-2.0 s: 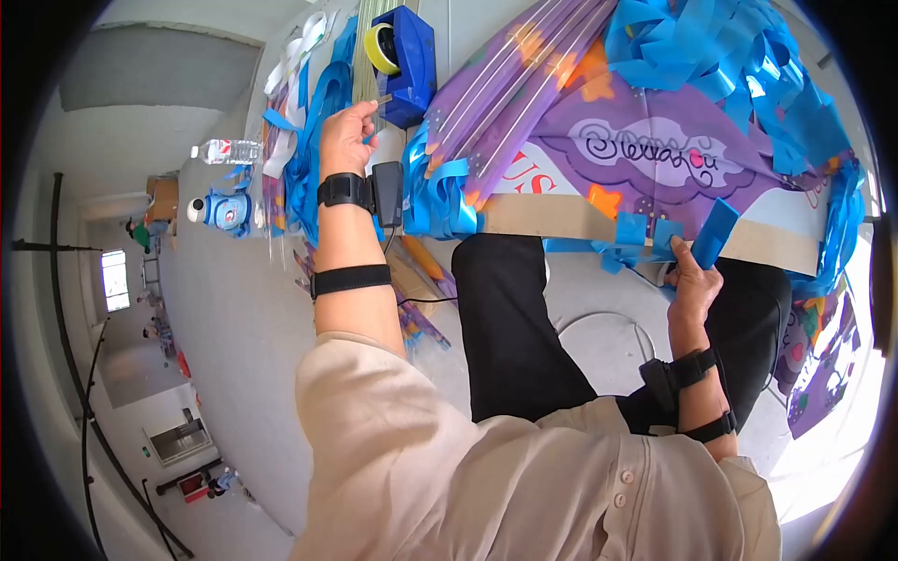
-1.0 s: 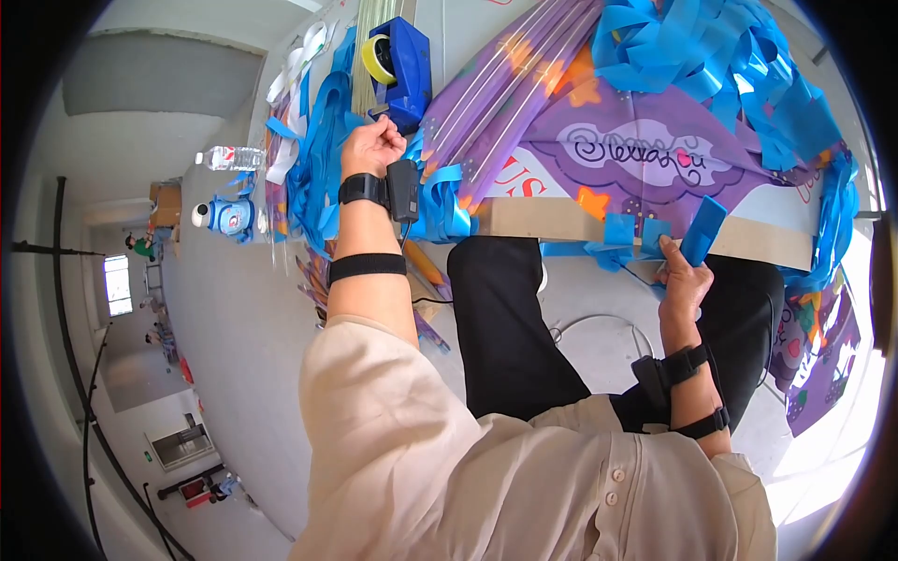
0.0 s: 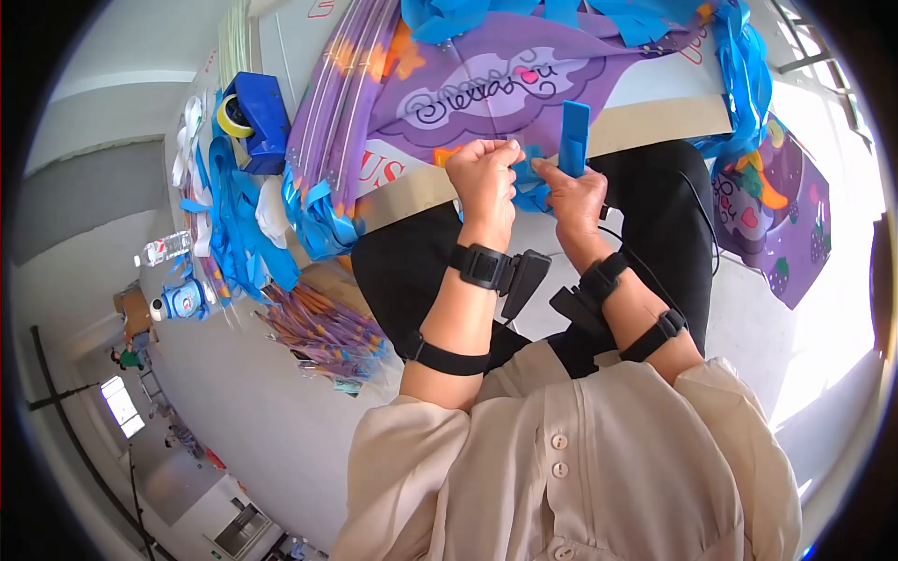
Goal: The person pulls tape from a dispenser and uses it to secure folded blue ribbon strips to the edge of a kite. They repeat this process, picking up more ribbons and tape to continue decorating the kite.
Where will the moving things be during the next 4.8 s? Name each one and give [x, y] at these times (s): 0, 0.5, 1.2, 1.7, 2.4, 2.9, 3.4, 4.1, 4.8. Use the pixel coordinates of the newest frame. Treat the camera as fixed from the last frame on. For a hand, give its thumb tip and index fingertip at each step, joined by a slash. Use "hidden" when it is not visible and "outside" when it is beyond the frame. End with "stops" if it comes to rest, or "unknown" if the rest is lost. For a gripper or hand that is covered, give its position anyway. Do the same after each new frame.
bundle of folded blue ribbons: [574, 140] [570, 142] [567, 139] [566, 139] [624, 183] [722, 202] [728, 191] [652, 159] [634, 157]
pair of blue ribbon tails: [528, 189] [531, 189] [528, 182] [519, 187] [514, 192] [534, 221] [433, 275] outside [419, 21]
left hand: [516, 141]/[511, 147] [521, 136]/[516, 138] [506, 135]/[507, 138] [519, 147]/[501, 158] [496, 230]/[477, 210] [558, 300]/[568, 280] [398, 444]/[394, 431] unknown
right hand: [534, 162]/[544, 169] [536, 163]/[545, 179] [537, 163]/[543, 172] [536, 161]/[542, 174] [579, 210]/[584, 215] [676, 219]/[670, 218] [688, 216]/[684, 219] [621, 200]/[626, 204] [607, 193]/[612, 200]

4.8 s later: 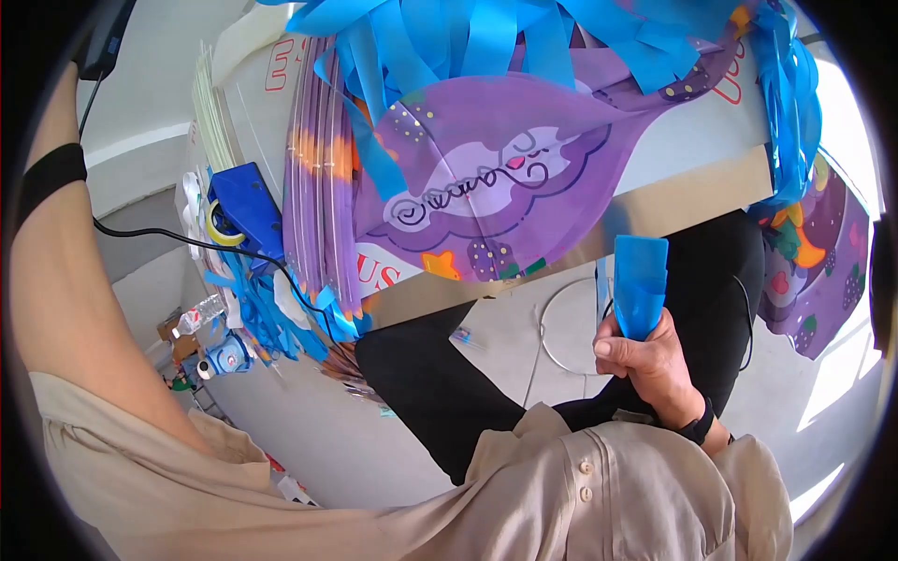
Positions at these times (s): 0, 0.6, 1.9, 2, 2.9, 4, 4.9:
bundle of folded blue ribbons: [640, 286] [508, 373] [503, 370] [505, 372] [528, 364] [574, 333] [476, 351]
blue ribbon strip: hidden hidden hidden hidden [470, 349] [485, 327] [476, 291]
right hand: [599, 344]/[607, 343] [498, 391]/[493, 408] [495, 387]/[492, 399] [494, 391]/[492, 402] [527, 372]/[500, 367] [537, 350]/[540, 348] [526, 341]/[509, 336]

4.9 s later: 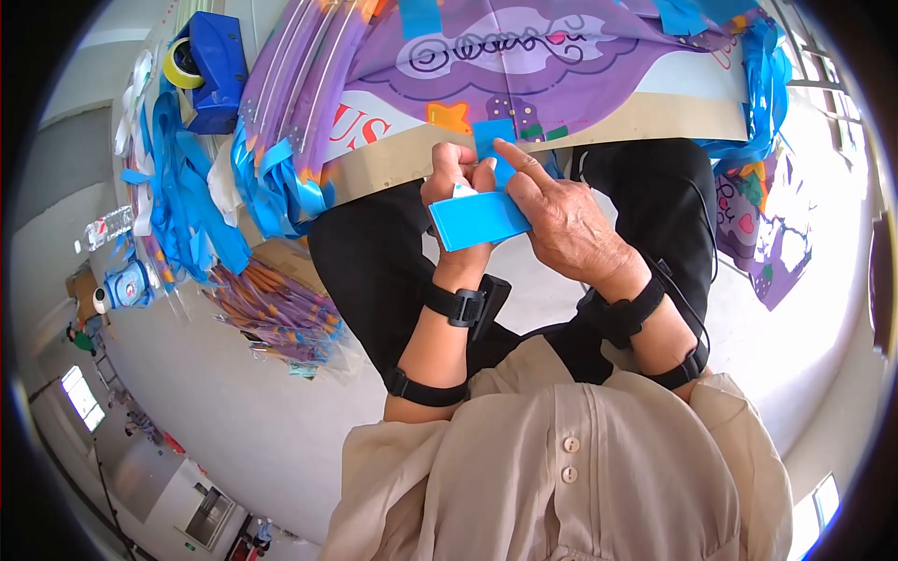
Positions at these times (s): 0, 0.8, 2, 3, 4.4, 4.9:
piece of clear tape: hidden hidden hidden [191, 120] [486, 118] [483, 119]
left hand: [492, 158]/[471, 160] [485, 159]/[469, 162] [445, 184]/[440, 177] [181, 112]/[174, 124] [488, 116]/[483, 120] [487, 115]/[485, 118]
right hand: [542, 213]/[531, 196] [527, 203]/[524, 189] [530, 208]/[529, 203] [531, 214]/[531, 217] [529, 220]/[534, 219] [536, 227]/[535, 224]

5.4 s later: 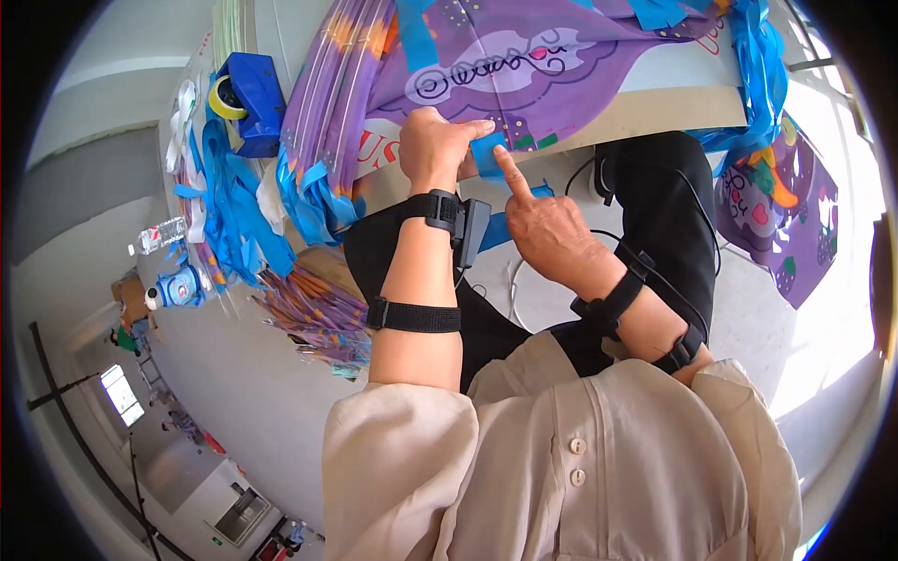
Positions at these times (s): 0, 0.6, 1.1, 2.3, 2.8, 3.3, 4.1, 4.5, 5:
bundle of folded blue ribbons: [495, 230] [573, 315] [630, 205] [723, 198] [597, 242] [611, 219] [594, 226] [659, 203] [712, 178]
blue ribbon strip: hidden hidden hidden hidden hidden [533, 230] [560, 202] [502, 213] [366, 256]
left hand: [482, 124]/[452, 140] [522, 222]/[491, 176] [515, 224]/[505, 234] [518, 316]/[511, 307] [579, 233]/[570, 251] [529, 218]/[510, 197] [576, 229]/[557, 241] [491, 212]/[482, 226] [359, 250]/[347, 266]
right hand: [529, 222]/[535, 222] [598, 323]/[574, 298] [604, 237]/[587, 235] [694, 211]/[675, 241] [584, 256]/[563, 277] [614, 221]/[577, 233] [594, 235]/[565, 254] [669, 199]/[628, 204] [706, 184]/[678, 179]

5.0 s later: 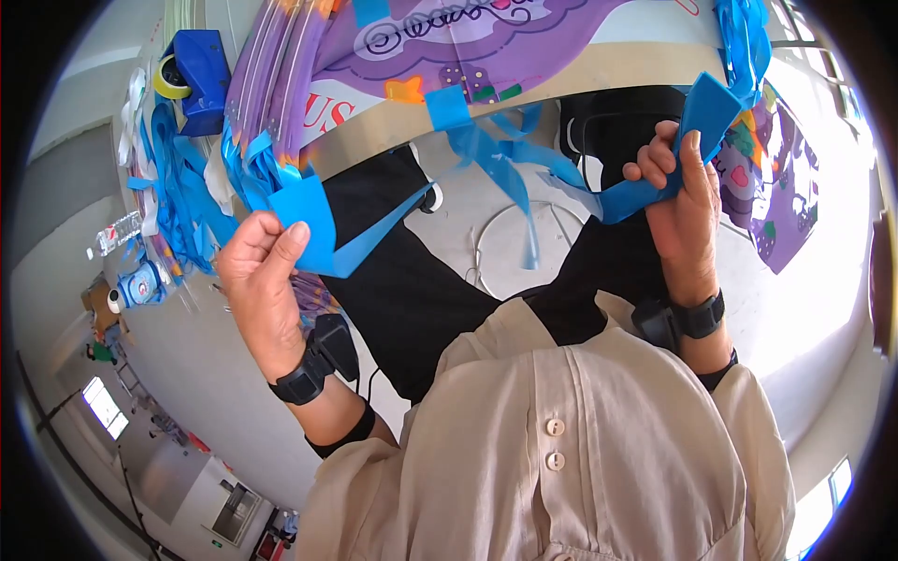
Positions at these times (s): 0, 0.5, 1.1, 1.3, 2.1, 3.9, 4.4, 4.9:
bundle of folded blue ribbons: [699, 129] [614, 112] [509, 125] [505, 123] [502, 125] [498, 133] stops
blue ribbon strip: [309, 224] [523, 132] [492, 90] stops
left hand: [301, 219]/[289, 237] [517, 133]/[508, 141] [495, 106]/[486, 117] [491, 105]/[488, 113] [487, 110]/[491, 97] [475, 133]/[485, 96] [476, 133]/[485, 98] [474, 129]/[480, 104]
right hand: [692, 134]/[660, 129] [578, 125]/[572, 136] [524, 154]/[509, 106] [523, 153]/[511, 100] [524, 148]/[509, 92] [533, 155]/[517, 95] stops

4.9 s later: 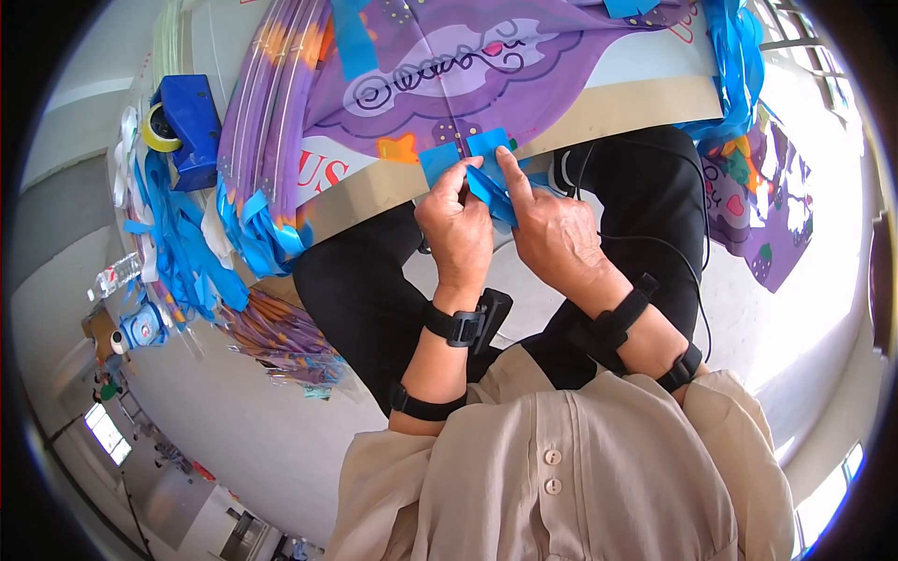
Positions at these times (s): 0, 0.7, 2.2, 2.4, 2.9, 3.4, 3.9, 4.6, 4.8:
bundle of folded blue ribbons: [491, 195] [476, 207] [480, 213] [493, 221] [494, 222] [492, 222] [482, 215] [678, 231] [669, 252]
blue ribbon strip: [438, 161] [438, 161] [438, 161] [438, 161] [438, 161] [438, 161] [438, 161] [455, 170] [461, 192]
blue ribbon strip: [488, 144] [491, 149] [488, 150] [497, 147] [498, 148] [500, 144] [490, 149] [499, 181] [505, 210]
piece of clear tape: hidden [173, 178] [402, 137] [487, 133] [488, 128] [487, 136] [487, 133] hidden hidden
left hand: [471, 190]/[476, 162] [169, 176]/[173, 182] [392, 141]/[394, 138] [486, 133]/[481, 135] [487, 134]/[483, 137] [486, 138]/[471, 136] [436, 98]/[416, 124] [547, 272]/[551, 231] [539, 354]/[556, 317]
right hand: [531, 216]/[511, 153] [528, 218]/[508, 149] [531, 224]/[516, 154] [532, 229]/[517, 152] [531, 233]/[519, 156] [535, 237]/[518, 156] [531, 226]/[517, 158] [648, 276]/[629, 251] [646, 301]/[626, 296]

